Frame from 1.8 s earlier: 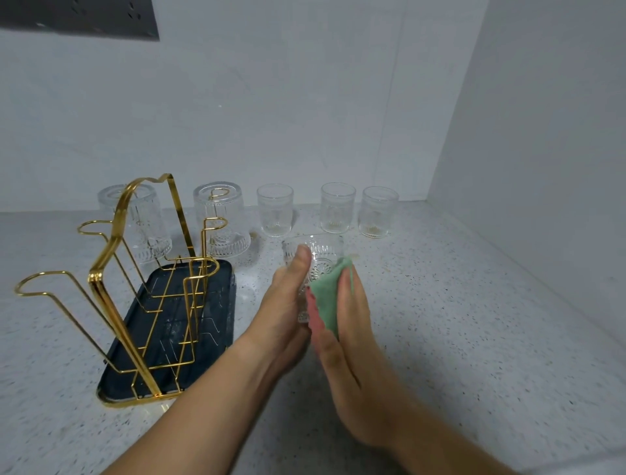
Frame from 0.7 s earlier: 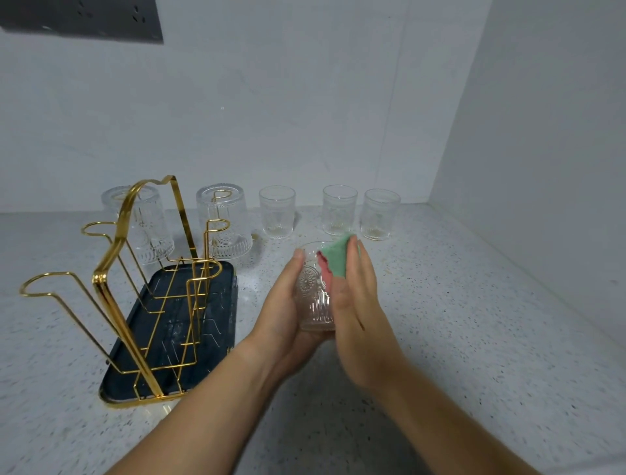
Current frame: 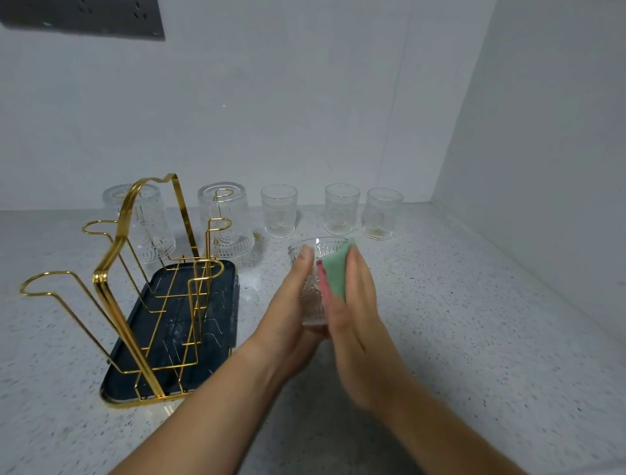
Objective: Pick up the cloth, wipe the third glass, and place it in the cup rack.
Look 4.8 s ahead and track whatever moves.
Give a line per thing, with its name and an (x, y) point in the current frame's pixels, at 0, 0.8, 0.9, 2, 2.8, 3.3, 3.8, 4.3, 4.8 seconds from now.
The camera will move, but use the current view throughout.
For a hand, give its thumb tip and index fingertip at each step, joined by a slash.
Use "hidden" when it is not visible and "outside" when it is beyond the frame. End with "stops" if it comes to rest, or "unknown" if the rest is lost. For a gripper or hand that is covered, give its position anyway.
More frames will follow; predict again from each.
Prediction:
green and pink cloth: (334, 272) (337, 289) (348, 271) (367, 305) (365, 317) (357, 314) (350, 298) (357, 307) (373, 310)
clear ribbed drinking glass: (317, 279) (324, 277) (328, 277) (357, 295) (358, 304) (353, 304) (353, 288) (358, 299) (369, 302)
left hand: (316, 244)/(350, 261) (308, 248)/(363, 280) (347, 257)/(358, 275) (360, 290)/(359, 281) (367, 276)/(377, 298) (359, 269)/(381, 297) (339, 260)/(360, 296) (348, 269)/(350, 291) (358, 284)/(360, 276)
right hand: (328, 283)/(351, 236) (329, 314)/(353, 259) (344, 287)/(361, 243) (373, 320)/(342, 334) (349, 356)/(353, 348) (339, 330)/(354, 344) (334, 302)/(346, 333) (351, 287)/(355, 330) (367, 281)/(344, 301)

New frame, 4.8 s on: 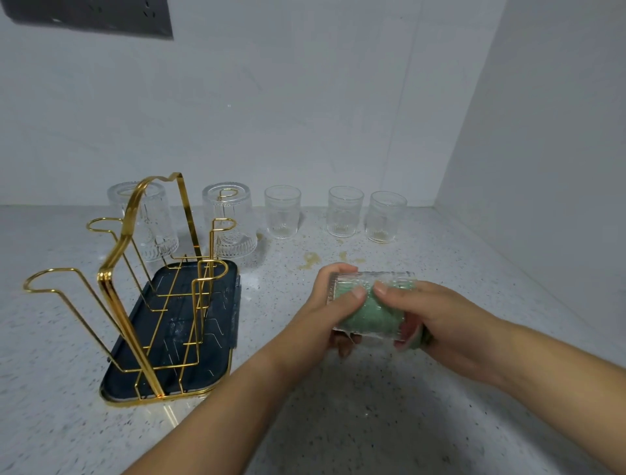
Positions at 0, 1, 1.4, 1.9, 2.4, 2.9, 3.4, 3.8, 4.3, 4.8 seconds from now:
green and pink cloth: (377, 314) (359, 326) (363, 297) (383, 279) (365, 288) (366, 274) (386, 281) (364, 306) (365, 304) (376, 280)
clear ribbed drinking glass: (372, 306) (359, 313) (350, 292) (343, 279) (346, 286) (341, 281) (357, 285) (350, 298) (351, 294) (352, 287)
left hand: (362, 288)/(363, 279) (352, 272)/(372, 314) (347, 258)/(356, 283) (338, 259)/(333, 270) (346, 257)/(344, 275) (347, 265)/(333, 266) (370, 276)/(351, 269) (336, 263)/(360, 316) (338, 263)/(355, 307) (361, 262)/(349, 284)
right hand: (371, 285)/(347, 304) (344, 350)/(344, 358) (359, 307)/(356, 317) (395, 271)/(368, 260) (368, 260)/(373, 292) (369, 228)/(363, 281) (397, 231)/(395, 289) (368, 283)/(379, 319) (366, 278)/(374, 324) (387, 229)/(387, 292)

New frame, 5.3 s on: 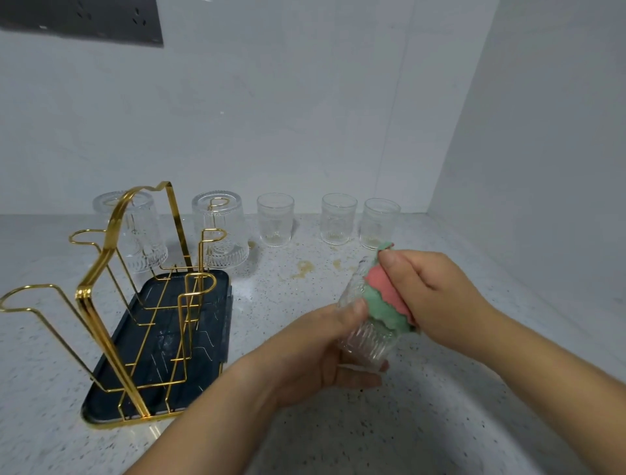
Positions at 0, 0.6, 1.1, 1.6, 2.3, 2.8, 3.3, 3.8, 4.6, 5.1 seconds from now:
green and pink cloth: (386, 295) (409, 243) (352, 303) (356, 287) (331, 266) (324, 326) (354, 332) (406, 333) (422, 348) (422, 348)
clear ribbed drinking glass: (372, 313) (344, 283) (318, 289) (313, 283) (300, 286) (293, 275) (307, 280) (352, 319) (323, 284) (167, 118)
left hand: (381, 297)/(398, 331) (348, 288)/(370, 293) (345, 281)/(338, 264) (324, 270)/(331, 259) (313, 267)/(327, 264) (315, 267)/(306, 265) (348, 283)/(308, 267) (384, 318)/(351, 284) (345, 273)/(317, 246) (199, 151)/(185, 92)
right hand: (378, 250)/(402, 298) (447, 220)/(402, 220) (360, 283)/(345, 262) (336, 271)/(306, 259) (344, 261)/(329, 247) (326, 297)/(290, 288) (374, 305)/(350, 330) (409, 345)/(400, 338) (358, 267)/(301, 273) (234, 101)/(214, 111)

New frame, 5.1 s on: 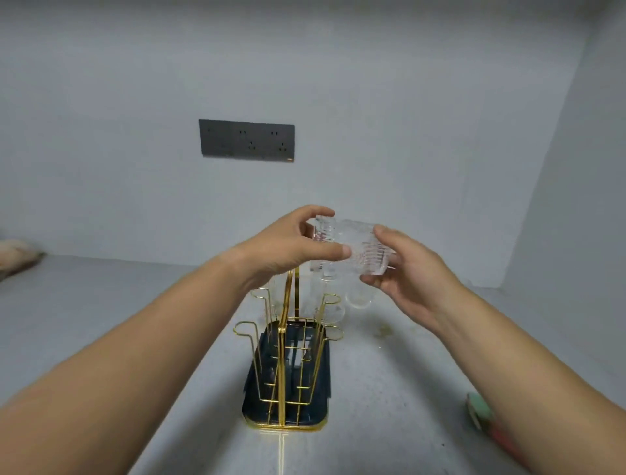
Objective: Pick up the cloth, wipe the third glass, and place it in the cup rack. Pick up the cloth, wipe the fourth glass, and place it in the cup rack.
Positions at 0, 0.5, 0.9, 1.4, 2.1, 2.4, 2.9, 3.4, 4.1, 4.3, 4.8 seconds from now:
clear ribbed drinking glass: (350, 247) (264, 251) (266, 286) (264, 305) (263, 313) (262, 313) (259, 313) stops
left hand: (354, 257)/(338, 218) (268, 258)/(267, 241) (266, 292)/(265, 273) (263, 314)/(263, 293) (259, 325)/(260, 303) (261, 325)/(258, 298) (254, 328)/(256, 301) (244, 259)/(240, 243) (478, 311)/(439, 294) (473, 310)/(436, 295) (470, 298)/(441, 292)
right hand: (371, 228)/(359, 233) (245, 221)/(265, 212) (244, 258)/(259, 246) (249, 280)/(259, 275) (249, 282)/(259, 283) (249, 278)/(260, 286) (251, 274)/(262, 286) (316, 239)/(314, 248) (491, 308)/(490, 307) (481, 303)/(485, 300) (461, 296)/(459, 291)

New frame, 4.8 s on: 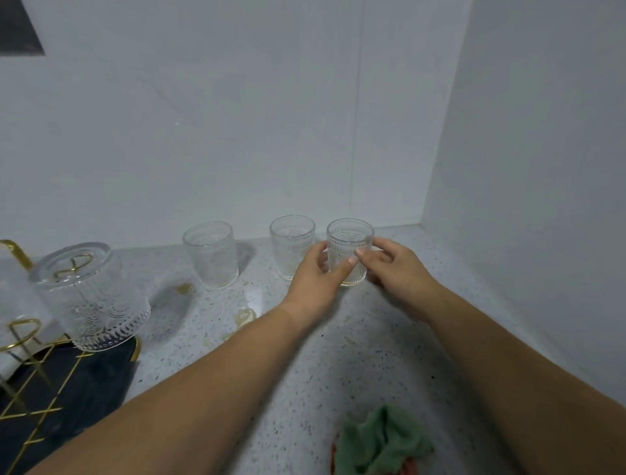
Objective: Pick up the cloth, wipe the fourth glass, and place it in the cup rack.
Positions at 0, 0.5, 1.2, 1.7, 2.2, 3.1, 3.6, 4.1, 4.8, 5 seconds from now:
green and pink cloth: (381, 447) (381, 447) (374, 442) (377, 429) (277, 368) (225, 401) (229, 416) (226, 423) (256, 359) (230, 380)
clear ribbed drinking glass: (349, 252) (315, 332) hidden hidden hidden outside outside outside hidden outside
left hand: (360, 255)/(336, 246) (342, 291)/(319, 264) (244, 429)/(262, 373) (237, 421)/(261, 372) (223, 400)/(242, 365) (155, 345)/(235, 344) (167, 376)/(246, 342) (154, 357)/(255, 348) (185, 355)/(271, 353) (172, 351)/(264, 354)
right hand: (354, 251)/(357, 241) (355, 277)/(351, 270) outside/(338, 431) (345, 440)/(335, 458) (245, 388)/(261, 318) (162, 464)/(222, 348) outside/(234, 370) outside/(223, 377) (208, 403)/(262, 308) (172, 438)/(230, 332)

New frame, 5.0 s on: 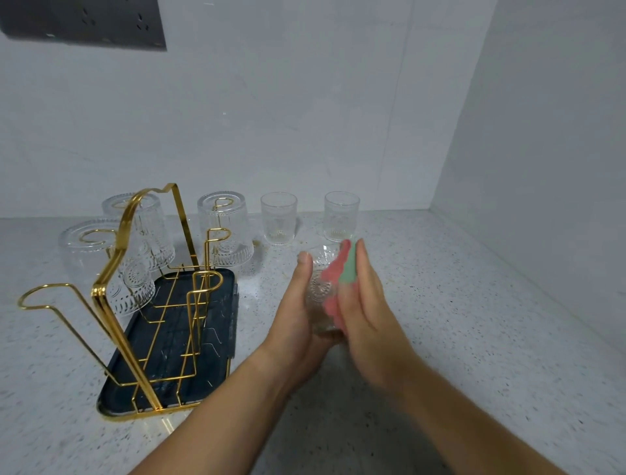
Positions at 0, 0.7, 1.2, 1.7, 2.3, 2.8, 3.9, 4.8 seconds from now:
green and pink cloth: (339, 275) (345, 291) (348, 296) (345, 299) (352, 287) (346, 291) (372, 267) (386, 335)
clear ribbed drinking glass: (328, 288) (328, 281) (333, 281) (334, 279) (331, 285) (329, 280) (351, 293) (383, 324)
left hand: (308, 252)/(355, 265) (328, 254)/(348, 265) (318, 247)/(347, 265) (324, 253)/(344, 266) (334, 258)/(361, 267) (302, 252)/(358, 270) (360, 278)/(367, 281) (395, 314)/(389, 307)
right hand: (341, 278)/(356, 235) (341, 299)/(354, 249) (341, 302)/(363, 252) (341, 310)/(365, 257) (352, 292)/(365, 247) (341, 301)/(361, 251) (377, 247)/(367, 272) (379, 388)/(360, 359)

